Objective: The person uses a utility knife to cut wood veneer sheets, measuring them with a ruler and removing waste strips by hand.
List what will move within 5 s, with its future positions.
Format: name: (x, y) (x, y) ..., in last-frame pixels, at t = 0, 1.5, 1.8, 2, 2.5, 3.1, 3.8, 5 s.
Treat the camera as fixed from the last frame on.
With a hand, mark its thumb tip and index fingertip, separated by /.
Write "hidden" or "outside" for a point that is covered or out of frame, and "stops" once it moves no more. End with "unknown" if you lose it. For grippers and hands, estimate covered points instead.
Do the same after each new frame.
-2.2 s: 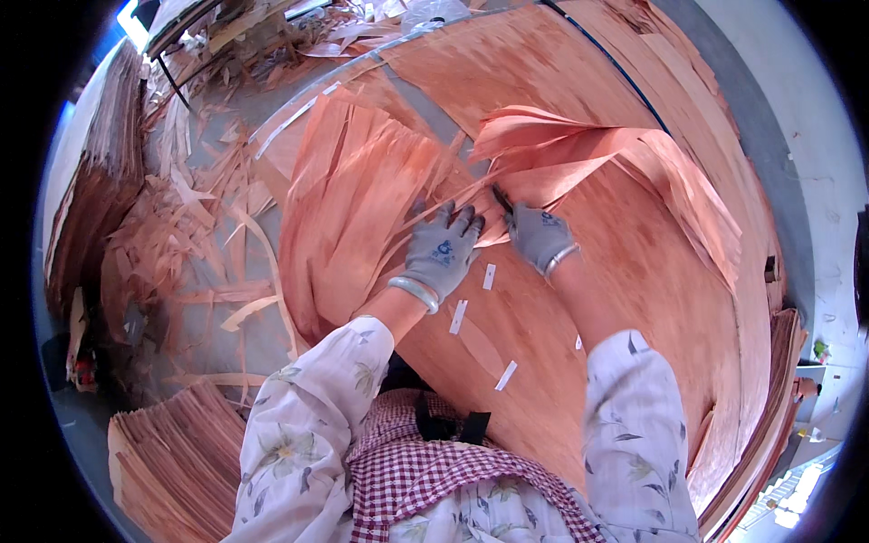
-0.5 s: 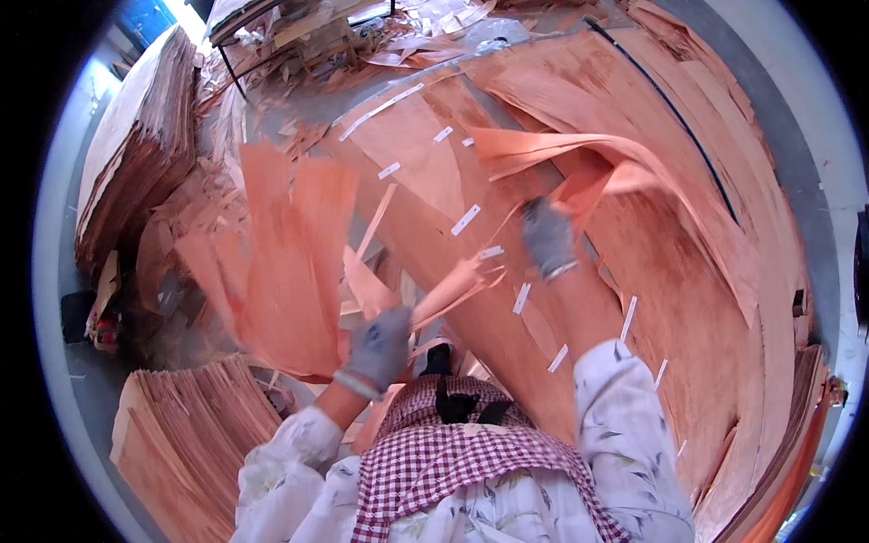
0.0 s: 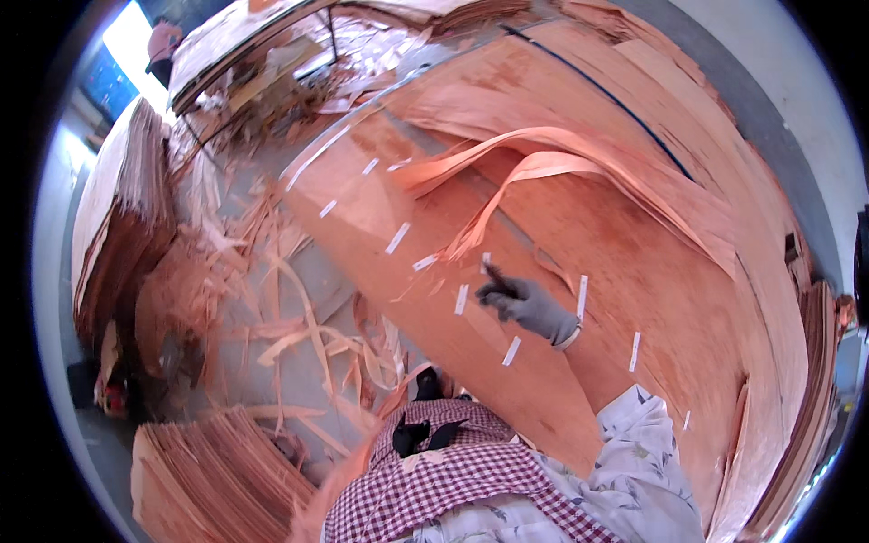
dark utility knife: (497, 278) (714, 302) (758, 362) (748, 393) (667, 442) (687, 430) hidden (583, 532)
long wide veneer sheet: (577, 143) (601, 246) (598, 244) (590, 238) (601, 255) (638, 253) (582, 247) (582, 247)
tapered veneer strip: hidden (603, 331) (667, 400) (676, 406) (655, 415) (640, 415) (528, 532) (495, 488)
long curling veneer strip: hidden hidden hidden (667, 277) (637, 308) (651, 280) (553, 259) (667, 187)
left hand: (269, 489)/(271, 491) (383, 191)/(392, 184) (405, 218)/(412, 213) (450, 219)/(454, 207) (566, 267)/(566, 255) (570, 210)/(572, 215) (484, 70)/(487, 65) (643, 153)/(631, 143)
right hand: (491, 301)/(482, 278) (696, 302)/(700, 291) (738, 363)/(746, 344) (725, 403)/(738, 384) (645, 447)/(656, 435) (662, 434)/(671, 423) outside (562, 530)/(590, 528)

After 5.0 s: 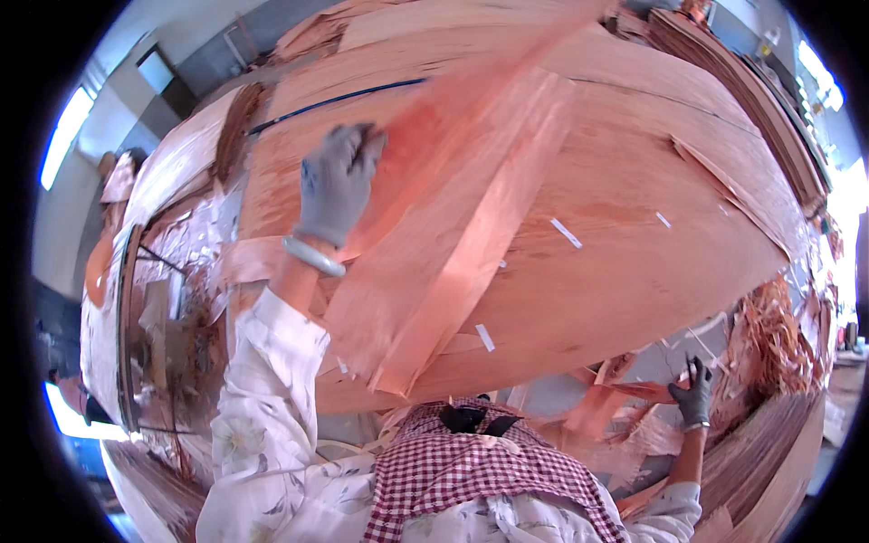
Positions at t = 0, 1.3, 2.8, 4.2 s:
dark utility knife: (690, 368) (630, 288) (519, 239) (648, 262)
long wide veneer sheet: (428, 224) (428, 224) (428, 224) (360, 281)
long curling veneer strip: (434, 129) (211, 229) (358, 318) hidden
narrow veneer strip: (482, 244) (598, 275) (590, 215) (590, 215)
left hand: (385, 139)/(375, 140) (226, 62)/(230, 65) (199, 290)/(202, 298) (294, 283)/(286, 266)
right hand: (675, 383)/(691, 360) (634, 317)/(626, 305) (521, 257)/(524, 259) (660, 284)/(654, 271)

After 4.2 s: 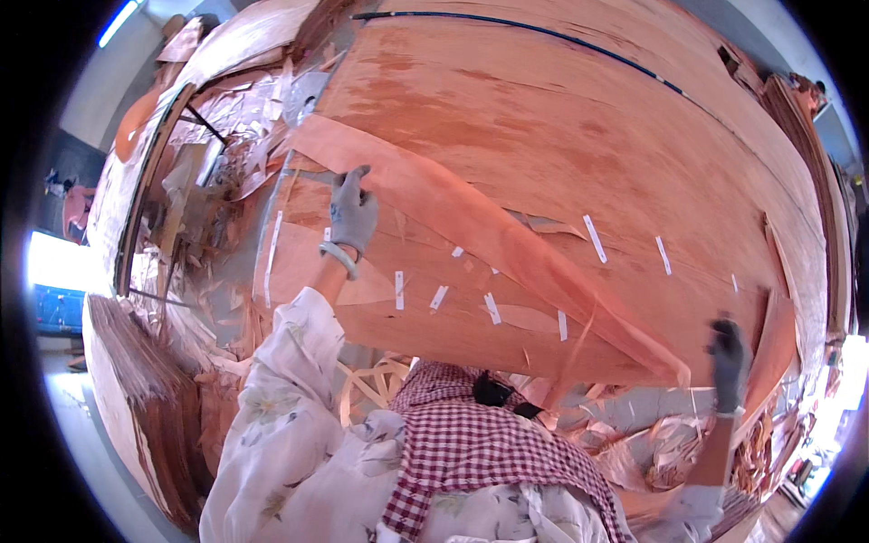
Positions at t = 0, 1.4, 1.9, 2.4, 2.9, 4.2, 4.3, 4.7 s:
dark utility knife: (722, 326) (604, 268) (599, 274) (626, 271) (666, 224) (649, 272) (650, 273) (637, 274)
long wide veneer sheet: (482, 224) (491, 204) (489, 197) (546, 215) (541, 192) (475, 195) (468, 192) (453, 191)
left hand: (378, 189)/(377, 166) (417, 229)/(414, 220) (467, 207)/(459, 176) (498, 225)/(495, 189) (372, 222)/(372, 215) (308, 179)/(304, 189) (299, 172)/(298, 183) (300, 197)/(293, 204)
right hand: (722, 351)/(723, 337) (611, 278)/(613, 263) (615, 281)/(611, 266) (636, 284)/(638, 274) (677, 236)/(678, 225) (653, 282)/(655, 275) (651, 281)/(653, 275) (644, 283)/(643, 272)

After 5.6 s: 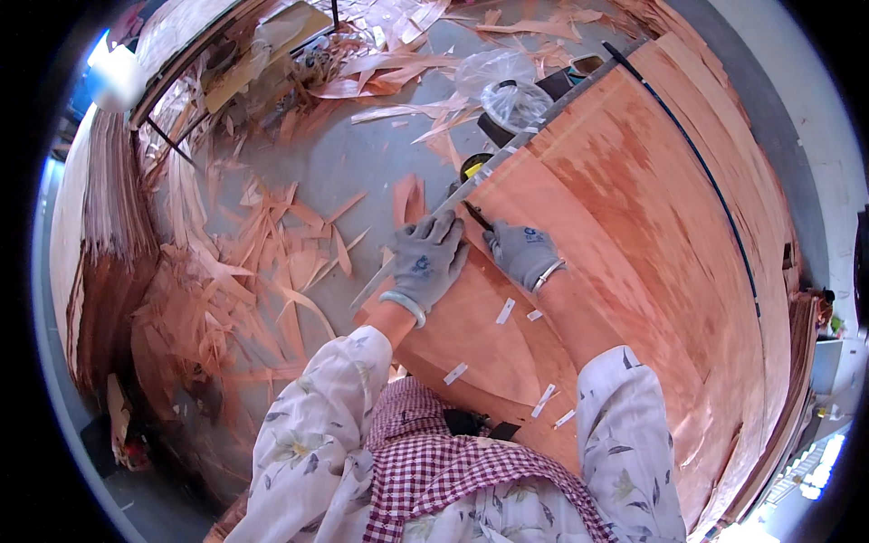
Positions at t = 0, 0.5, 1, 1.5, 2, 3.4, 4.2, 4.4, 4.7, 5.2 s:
dark utility knife: (478, 217) (571, 331) (578, 347) (645, 422) (664, 382) (589, 235) (663, 370) (653, 429) (668, 441) (686, 374)
left hand: (462, 247)/(460, 226) (458, 242)/(454, 223) (582, 319)/(597, 291) (578, 326)/(599, 292) (590, 334)/(605, 298) (544, 226)/(530, 185) (600, 317)/(610, 280) (601, 316)/(613, 281) (595, 312)/(606, 275) (599, 316)/(611, 281)
right hand: (492, 237)/(503, 238) (577, 349)/(581, 342) (591, 374)/(588, 366) (653, 435)/(654, 430) (653, 403)/(651, 399) (604, 254)/(601, 251) (664, 388)/(667, 383) (649, 445)/(653, 443) (664, 456)/(665, 453) (681, 386)/(689, 374)

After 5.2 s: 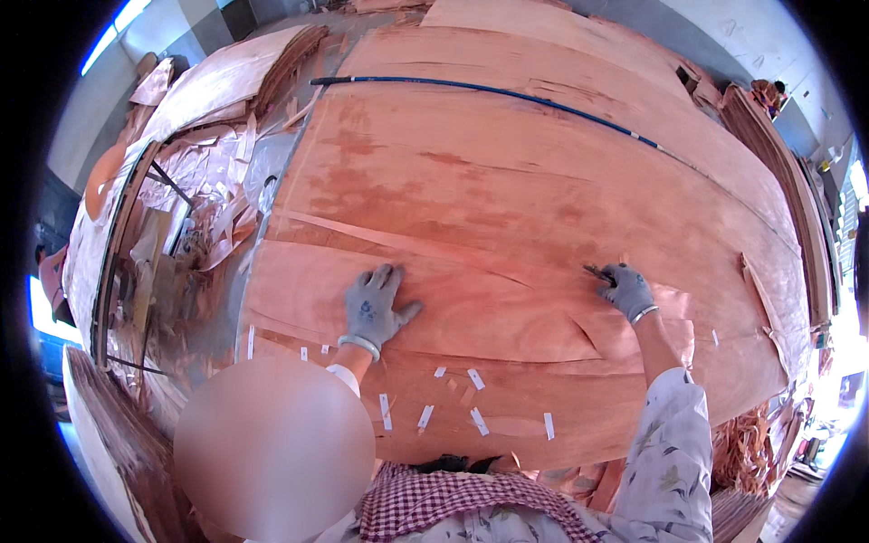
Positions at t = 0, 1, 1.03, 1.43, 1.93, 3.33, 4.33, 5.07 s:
dark utility knife: (599, 274) (526, 320) (523, 322) (483, 345) (490, 304) (240, 259) (292, 189) (293, 198)
long wide veneer sheet: (455, 305) (446, 303) (446, 302) (426, 300) (381, 301) stops
left hand: (413, 305)/(396, 270) (419, 300)/(403, 265) (425, 299)/(408, 262) (412, 300)/(395, 267) (235, 486)/(233, 482) (162, 263)/(164, 261) (220, 187)/(229, 187) (273, 148)/(272, 150)
right hand: (601, 291)/(604, 271) (728, 507)/(734, 501) (729, 499)/(735, 492) (487, 353)/(484, 343) (486, 314)/(497, 309) (233, 270)/(240, 262) (284, 196)/(295, 187) (284, 203)/(295, 193)

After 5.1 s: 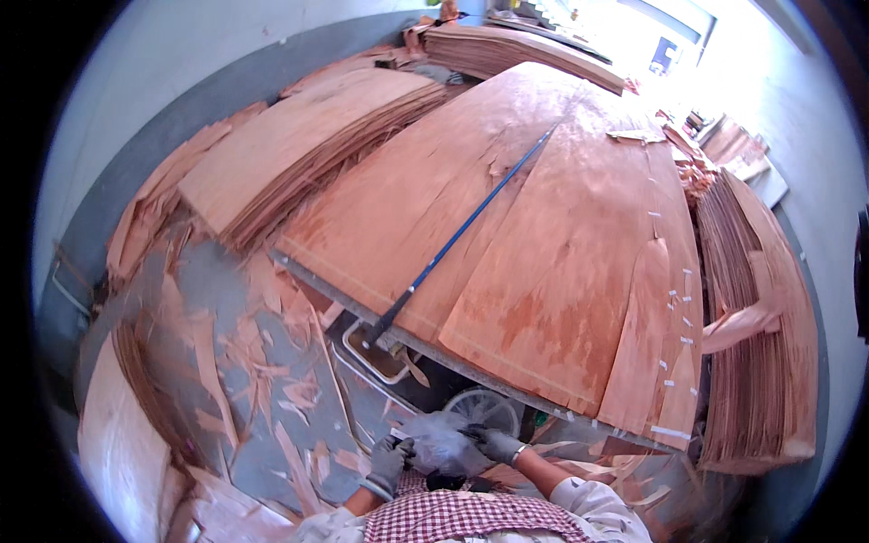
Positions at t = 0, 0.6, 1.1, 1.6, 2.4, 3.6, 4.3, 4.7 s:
dark utility knife: (470, 433) (518, 416) (789, 408) hidden hidden hidden hidden hidden
clear plastic bag: (437, 443) (423, 425) stops
white paper tape strip: hidden (508, 387) (632, 428) (537, 439) hidden (294, 407) (555, 519) (614, 437)
left hand: (409, 440)/(410, 442) (497, 406)/(500, 390) (531, 444)/(536, 421) (480, 429)/(480, 427) (371, 400)/(373, 394) (221, 428)/(216, 427) (553, 509)/(554, 504) (593, 421)/(589, 419)
right hand: (474, 444)/(460, 431) (503, 418)/(502, 416) (780, 404)/(778, 385) (732, 419)/(734, 407) (421, 393)/(416, 384) (408, 384)/(404, 369) (576, 524)/(569, 513) (635, 450)/(634, 442)

